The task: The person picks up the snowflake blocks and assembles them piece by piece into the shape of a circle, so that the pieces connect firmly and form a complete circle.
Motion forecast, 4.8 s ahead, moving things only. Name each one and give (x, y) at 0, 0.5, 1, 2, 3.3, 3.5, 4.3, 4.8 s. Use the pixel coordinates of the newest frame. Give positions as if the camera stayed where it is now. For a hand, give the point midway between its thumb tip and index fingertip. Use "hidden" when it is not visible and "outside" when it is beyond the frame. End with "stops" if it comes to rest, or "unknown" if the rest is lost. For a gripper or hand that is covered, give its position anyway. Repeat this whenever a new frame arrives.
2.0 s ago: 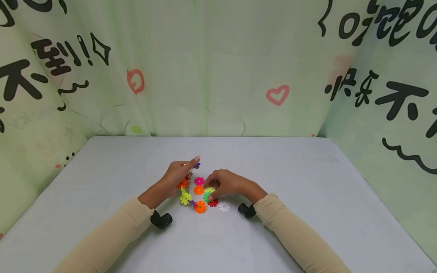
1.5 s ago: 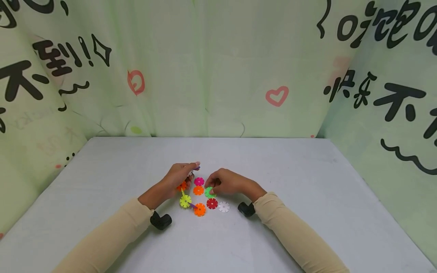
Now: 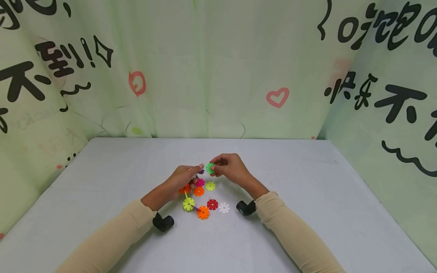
green snowflake block: (210, 168) (208, 169) (210, 165) (198, 168) (198, 172) stops
yellow snowflake block: (210, 186) (210, 186) (210, 186) (210, 186) (212, 187) (213, 183) (208, 170) (207, 170)
right hand: (217, 165) (216, 167) (217, 164) (216, 180) (217, 185) (217, 181) (216, 169) (215, 169)

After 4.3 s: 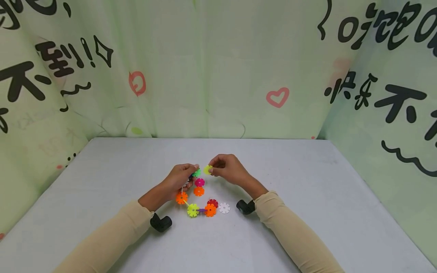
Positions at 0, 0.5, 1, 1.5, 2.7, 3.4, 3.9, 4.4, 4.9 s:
multicolored snowflake block chain: (183, 199) (184, 198) (183, 199) (182, 196) (183, 206) (181, 210) (181, 210) (185, 212) (187, 212)
green snowflake block: (197, 173) (198, 172) (198, 173) (196, 170) (192, 177) (190, 181) (190, 182) (194, 184) (194, 183)
yellow snowflake block: (208, 170) (206, 170) (205, 171) (202, 168) (200, 174) (197, 177) (198, 179) (201, 180) (202, 179)
red snowflake block: (212, 203) (212, 203) (212, 203) (212, 203) (212, 203) (212, 204) (213, 204) (215, 191) (214, 176)
left hand: (206, 168) (205, 168) (205, 169) (204, 165) (203, 169) (206, 174) (207, 177) (211, 178) (211, 176)
right hand: (216, 168) (214, 169) (214, 173) (213, 170) (216, 176) (217, 199) (219, 203) (221, 188) (220, 173)

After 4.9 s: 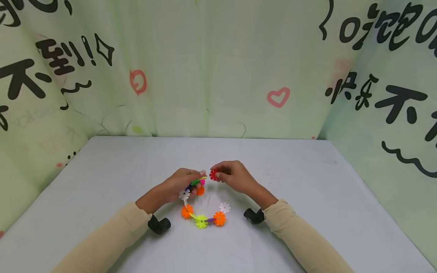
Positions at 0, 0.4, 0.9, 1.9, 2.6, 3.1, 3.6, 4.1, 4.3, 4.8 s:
green snowflake block: (195, 182) (195, 181) (194, 180) (191, 172) (184, 177) (180, 181) (177, 182) (177, 183) (178, 184) (183, 184)
yellow snowflake block: (203, 178) (204, 177) (202, 174) hidden hidden hidden hidden (181, 177) (182, 177) (187, 178)
red snowflake block: (214, 175) (212, 175) (209, 172) (207, 169) (194, 166) (189, 169) (187, 171) (187, 173) (188, 174) (192, 174)
left hand: (212, 176) (211, 175) (210, 172) (211, 170) (199, 170) (197, 168) (195, 170) (195, 172) (196, 170) (200, 171)
right hand: (220, 172) (217, 171) (217, 170) (214, 167) (214, 176) (207, 176) (207, 182) (208, 183) stops

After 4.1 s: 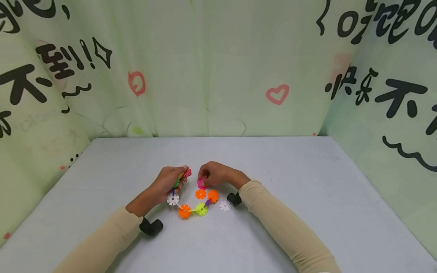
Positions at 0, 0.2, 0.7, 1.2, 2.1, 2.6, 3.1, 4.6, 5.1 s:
multicolored snowflake block chain: (184, 210) (184, 210) (187, 212) (190, 211) (195, 200) (194, 202) (194, 204) (183, 211) (184, 211)
green snowflake block: (178, 183) (178, 183) (183, 184) (186, 183) (191, 178) (191, 180) (190, 182) (178, 193) (178, 194)
yellow snowflake block: (182, 177) (182, 177) (187, 178) (190, 177) (195, 170) (195, 173) (194, 175) (181, 185) (182, 187)
red snowflake block: (187, 173) (188, 173) (192, 173) (195, 173) (201, 165) (200, 168) (200, 170) (186, 180) (187, 181)
pink snowflake block: (201, 184) (203, 182) (204, 182) (207, 172) (206, 166) (207, 165) (204, 167) (191, 173) (193, 173)
left hand: (195, 171) (196, 170) (200, 170) (204, 169) (207, 161) (207, 164) (207, 165) (200, 170) (202, 170)
right hand: (209, 182) (209, 180) (209, 178) (214, 169) (215, 166) (215, 165) (214, 169) (207, 192) (212, 182)

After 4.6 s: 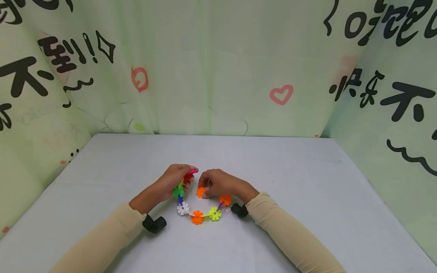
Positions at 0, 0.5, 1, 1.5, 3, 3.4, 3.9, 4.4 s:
multicolored snowflake block chain: (184, 209) (185, 209) (187, 211) (190, 210) (193, 211) (185, 217) (185, 218) (192, 220)
green snowflake block: (179, 191) (180, 193) (181, 194) (184, 193) (183, 196) (181, 200) (180, 200) (184, 203)
yellow snowflake block: (182, 184) (183, 185) (186, 187) hidden (185, 187) (185, 190) (183, 191) (187, 194)
red snowflake block: (188, 178) (189, 179) (191, 180) (194, 178) (191, 180) (193, 183) (191, 184) (192, 187)
pink snowflake block: (193, 172) (195, 172) (197, 173) (199, 172) (196, 174) (199, 179) (197, 181) (196, 182)
orange snowflake block: (201, 193) (207, 186) (209, 171) (206, 168) (200, 169) (204, 176) stops
white snowflake block: (227, 206) (227, 206) (227, 206) (227, 206) (227, 206) (227, 206) (225, 203) (223, 194)
left hand: (202, 169) (204, 169) (207, 169) (207, 171) (207, 172) (209, 178) (207, 179) (209, 176)
right hand: (208, 191) (214, 181) (216, 168) (214, 165) (228, 179) (230, 195) (235, 199) (227, 191)

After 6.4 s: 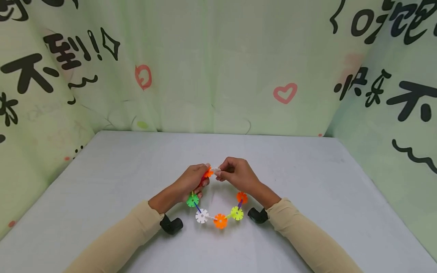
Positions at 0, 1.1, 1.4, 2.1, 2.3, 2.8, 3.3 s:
multicolored snowflake block chain: (202, 216) (208, 187) (208, 191) (210, 197) (209, 198) (210, 199) (208, 203)
green snowflake block: (193, 200) (192, 181) (192, 183) (195, 189) (195, 189) (195, 190) (194, 194)
yellow snowflake block: (193, 193) (189, 175) (191, 177) (194, 182) (194, 182) (195, 184) (194, 187)
orange snowflake block: (208, 173) (191, 151) (196, 154) (204, 160) (204, 160) (205, 162) (206, 166)
white snowflake block: (216, 171) (197, 146) (202, 151) (212, 158) (212, 160) (213, 161) (212, 166)
left hand: (217, 170) (198, 150) (202, 153) (210, 158) (211, 159) (211, 160) (213, 164)
right hand: (223, 173) (237, 152) (233, 155) (230, 159) (229, 161) (229, 161) (228, 167)

